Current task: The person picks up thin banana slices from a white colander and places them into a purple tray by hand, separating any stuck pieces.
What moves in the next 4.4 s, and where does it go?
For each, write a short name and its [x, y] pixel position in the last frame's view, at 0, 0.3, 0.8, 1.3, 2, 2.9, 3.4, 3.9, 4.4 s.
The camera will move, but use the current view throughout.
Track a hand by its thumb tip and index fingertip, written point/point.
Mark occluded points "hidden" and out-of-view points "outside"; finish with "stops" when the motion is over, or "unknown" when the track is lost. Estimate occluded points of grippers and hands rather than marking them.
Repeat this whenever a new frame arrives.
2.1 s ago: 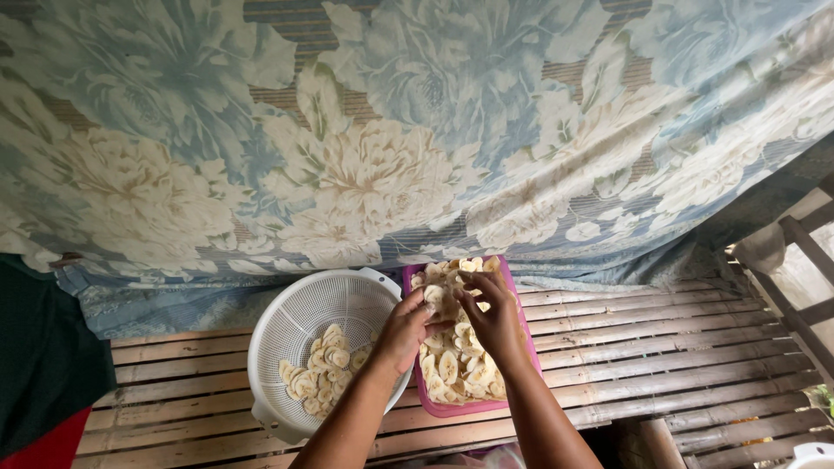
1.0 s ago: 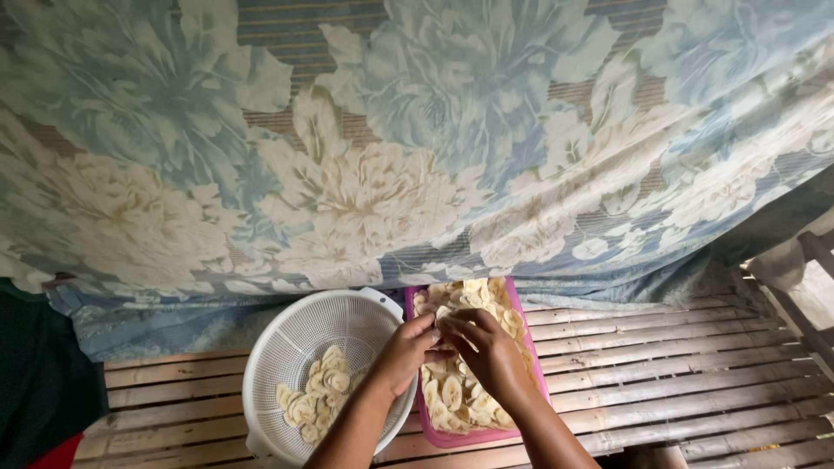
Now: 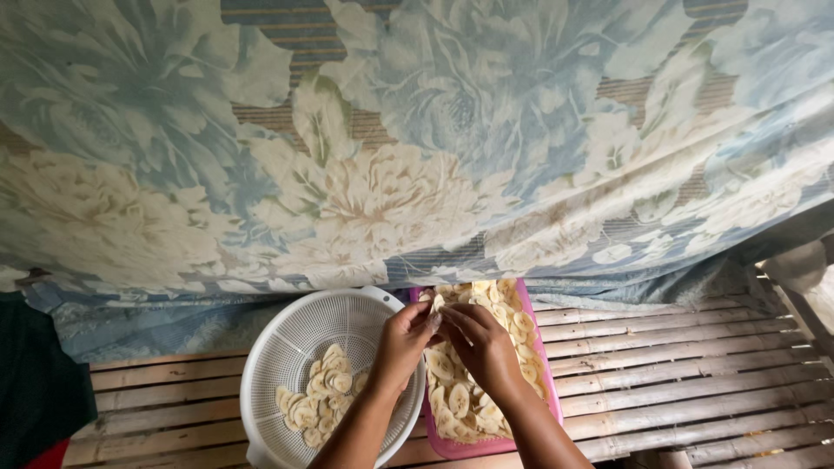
clump of banana slices: [437, 306] [438, 316] [448, 321] [458, 332] [447, 329] [447, 324] [443, 325] [445, 315] [458, 299]
left hand: [438, 317]/[442, 306] [439, 322]/[442, 312] [432, 331]/[443, 320] [455, 337]/[459, 318] [457, 331]/[455, 312] [461, 328]/[459, 311] [440, 330]/[444, 303] [445, 327]/[449, 303] [462, 311]/[466, 291]
right hand: [446, 329]/[442, 307] [458, 330]/[456, 314] [496, 330]/[493, 316] [483, 335]/[482, 322] [493, 331]/[489, 326] [489, 328]/[486, 319] [479, 337]/[480, 333] [453, 321]/[461, 311] [473, 311]/[475, 293]

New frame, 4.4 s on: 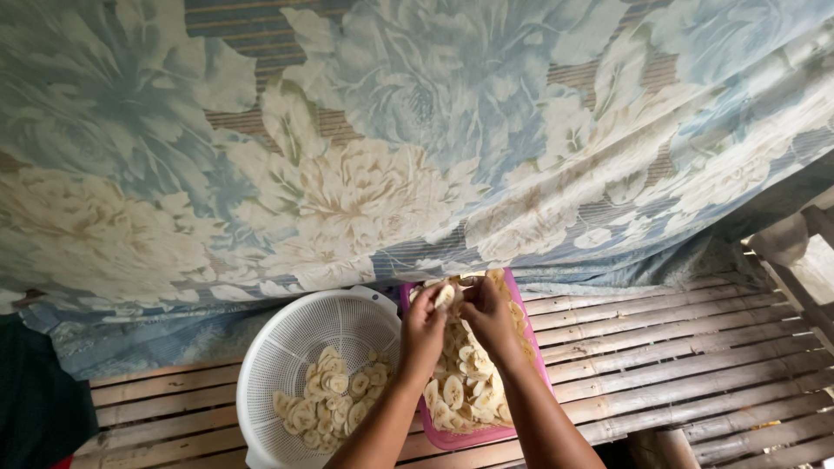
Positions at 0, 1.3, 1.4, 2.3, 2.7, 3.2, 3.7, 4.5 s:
clump of banana slices: [444, 296] [442, 312] [444, 308] [422, 309] [429, 310] [419, 315] [431, 311] [440, 324]
left hand: [448, 306]/[451, 287] [441, 330]/[441, 299] [442, 333]/[441, 301] [414, 313]/[415, 295] [440, 335]/[440, 316] [408, 309]/[413, 298] [440, 331]/[445, 307] [442, 336]/[441, 314]
right hand: [461, 307]/[461, 289] [445, 327]/[454, 307] [446, 324]/[455, 303] [463, 328]/[459, 318] [442, 326]/[449, 311] [475, 335]/[470, 324] [469, 323]/[469, 312] [459, 350]/[453, 334]

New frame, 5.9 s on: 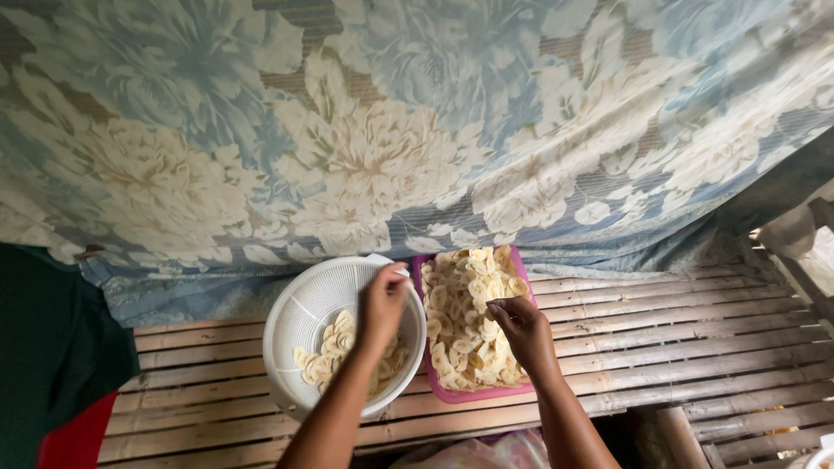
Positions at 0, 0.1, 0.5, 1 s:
left hand: [407, 283]/[404, 266] [374, 286]/[371, 273] [350, 321]/[338, 306] [361, 329]/[360, 317]
right hand: [491, 310]/[492, 307] [489, 317]/[489, 313] [422, 378]/[411, 353] [409, 401]/[397, 378]

